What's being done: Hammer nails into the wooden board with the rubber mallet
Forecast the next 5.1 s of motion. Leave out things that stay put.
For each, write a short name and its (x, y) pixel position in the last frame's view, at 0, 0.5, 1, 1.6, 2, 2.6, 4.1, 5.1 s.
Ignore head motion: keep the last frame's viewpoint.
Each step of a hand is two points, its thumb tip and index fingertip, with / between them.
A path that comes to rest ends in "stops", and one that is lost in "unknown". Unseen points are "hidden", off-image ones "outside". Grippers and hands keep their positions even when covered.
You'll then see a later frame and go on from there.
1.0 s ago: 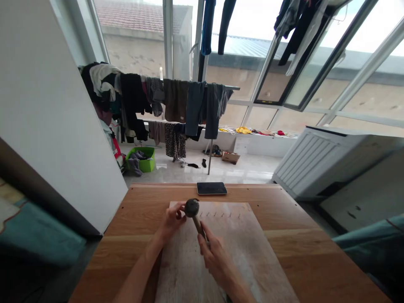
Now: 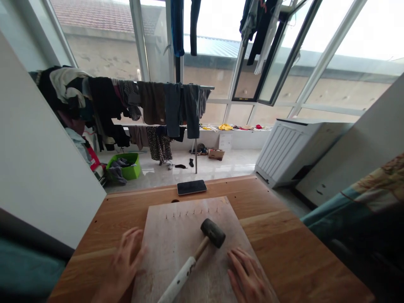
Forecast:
wooden board: (194, 251) (226, 244) (253, 236) (219, 242) (193, 246) (189, 247) stops
left hand: (143, 244)/(143, 233) (190, 293)/(199, 273) (235, 292)/(234, 263) (181, 280)/(187, 269) (144, 265)/(146, 249) (162, 221)/(161, 210) (178, 209)/(181, 213) (177, 221)/(183, 222)
right hand: (229, 272)/(225, 254) (271, 252)/(265, 241) (309, 254)/(299, 239) (272, 275)/(270, 255) (249, 256)/(244, 241) (210, 209)/(205, 199) (192, 207)/(191, 211) (188, 212)/(186, 217)

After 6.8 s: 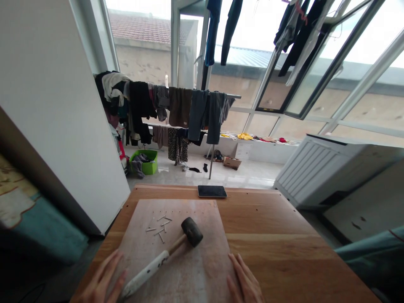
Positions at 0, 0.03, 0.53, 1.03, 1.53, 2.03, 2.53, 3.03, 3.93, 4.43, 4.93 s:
rubber mallet: (173, 249) (173, 249) (173, 249) (173, 249) (228, 259) (274, 269) (275, 265) (272, 266) (286, 262) (277, 235) (276, 242)
wooden board: (177, 249) (171, 250) (158, 250) (219, 256) (241, 247) stops
left hand: (110, 273)/(116, 254) (110, 273)/(116, 254) (112, 267)/(106, 255) (165, 292)/(168, 268) (215, 245)/(219, 227) (253, 275)/(263, 262) (254, 267)/(254, 262) (241, 223)/(246, 216) (243, 219)/(245, 218) (241, 220)/(244, 214) (242, 221)/(243, 211)
right hand: (231, 277)/(228, 257) (226, 278)/(223, 257) (201, 283)/(195, 256) (269, 268)/(263, 257) (216, 269)/(213, 260) (263, 272)/(256, 264) (269, 276)/(260, 261) (259, 270)/(257, 255) (275, 263)/(269, 256) (264, 236)/(261, 222) (263, 238)/(260, 227)

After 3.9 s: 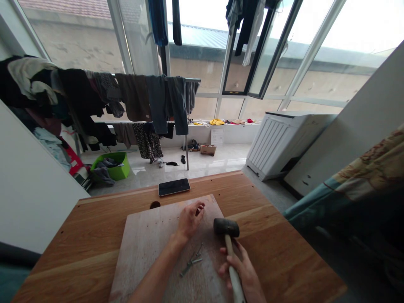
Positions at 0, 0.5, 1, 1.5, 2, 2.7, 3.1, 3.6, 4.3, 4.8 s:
rubber mallet: (230, 251) (221, 226) (221, 233) (227, 250) (227, 250) (227, 249) (227, 250) (227, 248) (226, 246) (203, 228)
metal nail: hidden hidden hidden hidden hidden (202, 229) (191, 208) (193, 210) stops
left hand: (203, 211)/(206, 209) (203, 212)/(206, 205) (203, 212)/(204, 202) (197, 250)/(197, 249) (198, 248)/(200, 250) (197, 244)/(201, 245) (192, 208)/(193, 206) (194, 211)/(197, 210) (194, 212)/(196, 212) (192, 213)/(195, 202)
right hand: (227, 251)/(227, 240) (218, 226)/(218, 210) (217, 228)/(218, 215) (223, 249)/(225, 236) (228, 251)/(228, 240) (227, 251)/(228, 240) (226, 249)/(226, 240) (225, 249)/(224, 240) (221, 236)/(218, 243) (201, 229)/(201, 214)

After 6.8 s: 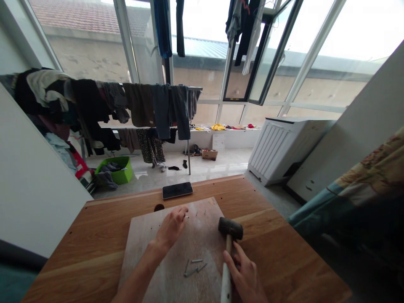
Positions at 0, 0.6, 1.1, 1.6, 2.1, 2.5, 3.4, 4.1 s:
rubber mallet: (229, 250) (233, 249) (207, 231) (211, 238) (228, 249) stops
metal nail: hidden hidden hidden hidden hidden (199, 258) (179, 217) (179, 219)
left hand: (182, 218)/(189, 216) (190, 217)/(192, 211) (189, 217)/(190, 211) (188, 220)/(190, 210) (198, 273)/(201, 266) (195, 261)/(199, 263) (178, 220)/(180, 224) (180, 219)/(181, 220)
right hand: (226, 250)/(227, 242) (228, 255)/(227, 239) (206, 241)/(205, 220) (211, 243)/(213, 227) (226, 250)/(228, 241) stops

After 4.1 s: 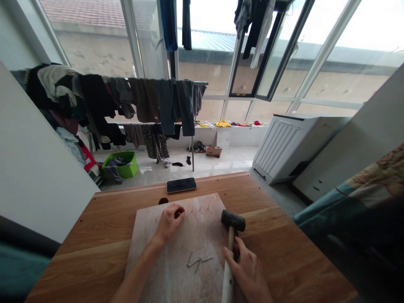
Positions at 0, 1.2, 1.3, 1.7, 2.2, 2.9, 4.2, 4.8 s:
rubber mallet: (230, 244) (200, 224) (200, 225) (194, 227) (230, 242) (226, 245) (227, 245) (230, 240)
metal nail: hidden hidden hidden hidden hidden (191, 248) (175, 212) (177, 213)
left hand: (183, 213)/(185, 214) (184, 213)/(186, 214) (184, 213)/(187, 214) (182, 215)/(184, 218) (191, 235)/(193, 233) (185, 256)/(195, 255) (172, 215)/(177, 213) (178, 215)/(180, 209)
right hand: (228, 247)/(230, 239) (199, 234)/(198, 214) (199, 234)/(198, 214) (196, 239)/(193, 220) (224, 248)/(221, 246) (220, 249)/(217, 245) (221, 249)/(218, 245) (223, 243)/(222, 237)

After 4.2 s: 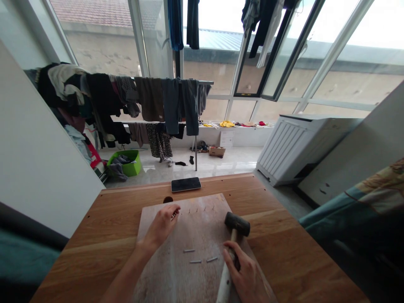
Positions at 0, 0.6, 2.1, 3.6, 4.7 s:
rubber mallet: (232, 246) (235, 241) (240, 244) (239, 245) (192, 230)
metal nail: (189, 251) (189, 251) (189, 251) (174, 213) (174, 214)
left hand: (177, 214)/(182, 212) (182, 214)/(185, 208) (189, 239)/(196, 232) (172, 215)/(179, 211) (174, 216)/(176, 210)
right hand: (226, 250)/(222, 246) (228, 243)/(226, 237) (237, 247)/(238, 238) (234, 248)/(235, 241) (193, 246)/(191, 223)

